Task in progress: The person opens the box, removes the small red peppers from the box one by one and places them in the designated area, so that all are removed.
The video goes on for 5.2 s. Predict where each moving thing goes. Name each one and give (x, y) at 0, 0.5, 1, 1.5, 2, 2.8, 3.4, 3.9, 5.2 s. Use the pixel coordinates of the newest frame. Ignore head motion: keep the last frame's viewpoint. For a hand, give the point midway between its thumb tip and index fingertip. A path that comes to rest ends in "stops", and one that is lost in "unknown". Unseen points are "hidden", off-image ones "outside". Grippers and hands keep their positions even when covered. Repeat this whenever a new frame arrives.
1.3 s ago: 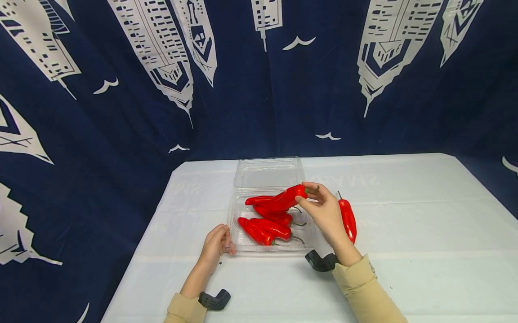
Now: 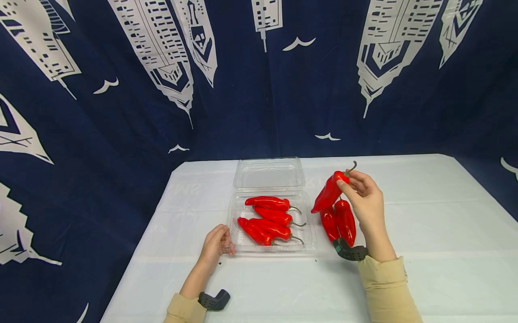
small red pepper: (329, 192) (342, 194) (355, 197) (362, 201) (365, 209) (362, 214) (361, 217) (360, 216) (357, 218)
right hand: (350, 175) (362, 177) (370, 175) (375, 180) (374, 184) (369, 191) (366, 193) (366, 194) (363, 198)

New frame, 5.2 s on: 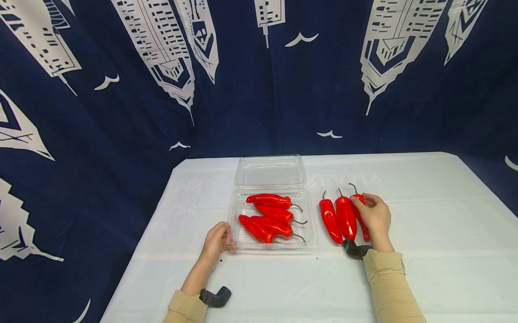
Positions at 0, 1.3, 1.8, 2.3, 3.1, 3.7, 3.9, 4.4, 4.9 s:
right hand: (365, 196) (369, 185) (356, 182) (341, 183) (313, 191) (299, 199) (295, 202) (287, 207) (280, 215)

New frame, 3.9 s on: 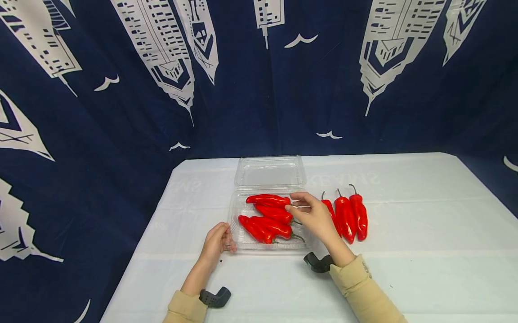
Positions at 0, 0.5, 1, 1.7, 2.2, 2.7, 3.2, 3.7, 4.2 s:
right hand: (295, 202) (287, 208) (279, 216) (271, 224) (270, 227) stops

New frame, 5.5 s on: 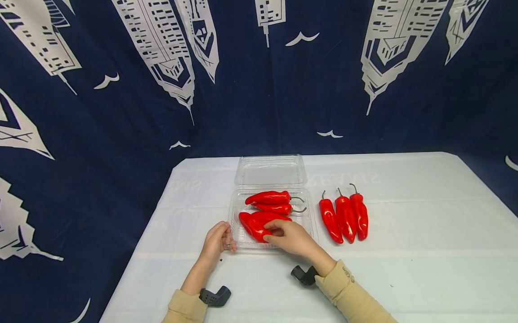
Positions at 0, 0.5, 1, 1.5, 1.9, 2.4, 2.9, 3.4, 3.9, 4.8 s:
small red pepper: (255, 228) (255, 228) (255, 228) (255, 227) (255, 227) (256, 225) (255, 224) (252, 227) (253, 228) (271, 210)
right hand: (270, 234) (270, 233) (270, 234) (270, 235) (270, 234) (273, 233) (274, 231) (273, 233) (276, 231) (294, 211)

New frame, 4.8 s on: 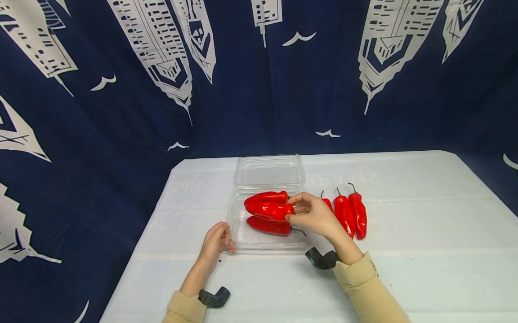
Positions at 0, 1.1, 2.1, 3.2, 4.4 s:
small red pepper: (270, 210) (299, 189) (324, 181) (350, 176) (369, 175)
right hand: (293, 211) (324, 191) (351, 181) (384, 172) (398, 174)

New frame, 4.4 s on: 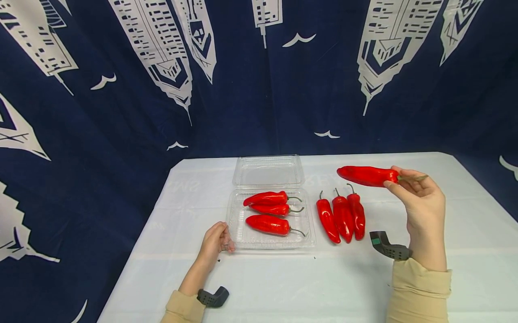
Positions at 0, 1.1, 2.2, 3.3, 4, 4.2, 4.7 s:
small red pepper: (367, 176) (385, 191) (384, 207) (376, 209) (374, 214) stops
right hand: (397, 175) (408, 174) (392, 183) (388, 188) (381, 194) (380, 195) (379, 198)

